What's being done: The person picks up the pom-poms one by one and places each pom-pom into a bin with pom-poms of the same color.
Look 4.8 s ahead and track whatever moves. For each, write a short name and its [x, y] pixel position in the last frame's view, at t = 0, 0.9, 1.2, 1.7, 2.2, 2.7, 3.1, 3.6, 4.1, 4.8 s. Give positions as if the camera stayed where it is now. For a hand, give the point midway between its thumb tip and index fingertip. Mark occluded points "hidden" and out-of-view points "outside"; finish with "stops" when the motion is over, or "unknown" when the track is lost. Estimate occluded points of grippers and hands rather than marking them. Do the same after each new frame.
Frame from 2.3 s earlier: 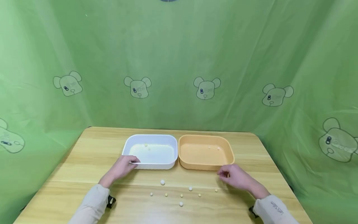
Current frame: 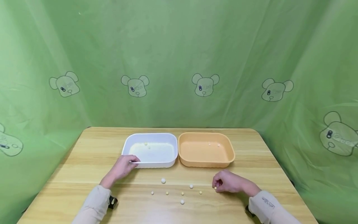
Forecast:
small yellow pom-pom: [215, 188] [206, 179] [200, 175] [190, 168] [183, 164] [177, 161] [173, 158] [170, 156] hidden hidden
right hand: [223, 188] [213, 180] [208, 175] [199, 169] [191, 164] [185, 161] [181, 157] [179, 156] [177, 150] [192, 156]

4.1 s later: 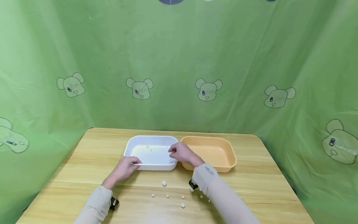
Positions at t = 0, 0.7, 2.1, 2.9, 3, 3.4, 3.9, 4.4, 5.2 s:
small yellow pom-pom: [201, 197] [201, 197] [201, 197] [201, 197] [202, 197] [201, 197] [203, 194] [203, 187] [201, 177]
right hand: [179, 153] [194, 159] [215, 191] [210, 198] [210, 197] [209, 197] [210, 195] [210, 188] [210, 178]

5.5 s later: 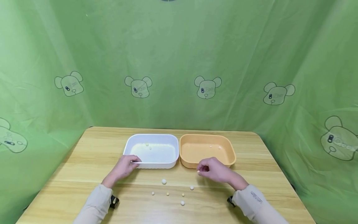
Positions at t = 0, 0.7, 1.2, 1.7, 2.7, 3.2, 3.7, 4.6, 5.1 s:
small yellow pom-pom: [199, 171] [189, 162] [180, 156] [173, 150] [170, 147] [161, 153] stops
right hand: [206, 172] [196, 162] [188, 156] [182, 149] [179, 147] [180, 142] [185, 150] [192, 186] [191, 193]

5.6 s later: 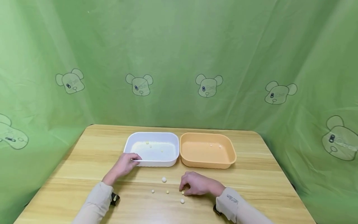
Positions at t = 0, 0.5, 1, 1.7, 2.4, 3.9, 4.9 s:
small yellow pom-pom: [183, 192] [182, 192] [183, 184] [183, 175] [180, 163] [173, 149] hidden
right hand: [190, 191] [190, 191] [191, 184] [192, 175] [188, 164] [182, 149] [182, 144]

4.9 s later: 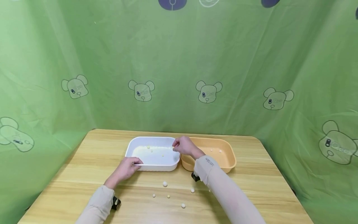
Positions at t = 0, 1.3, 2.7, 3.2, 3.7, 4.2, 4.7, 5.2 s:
small yellow pom-pom: [168, 197] [168, 197] [168, 196] [171, 194] [176, 189] [177, 180] [177, 173] [177, 168]
right hand: [182, 148] [181, 181] [177, 196] [179, 194] [184, 189] [186, 180] [185, 173] [185, 169]

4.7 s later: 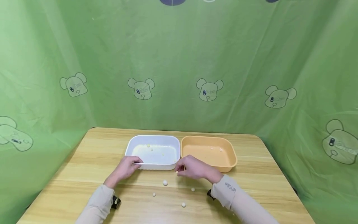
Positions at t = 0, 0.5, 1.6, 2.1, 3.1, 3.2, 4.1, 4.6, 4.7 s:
small yellow pom-pom: [177, 172] [178, 168] [174, 161] [170, 158] [162, 155] [161, 155] [157, 158] stops
right hand: [185, 172] [185, 168] [182, 161] [179, 159] [172, 155] [171, 155] [175, 154] [197, 158] [205, 159]

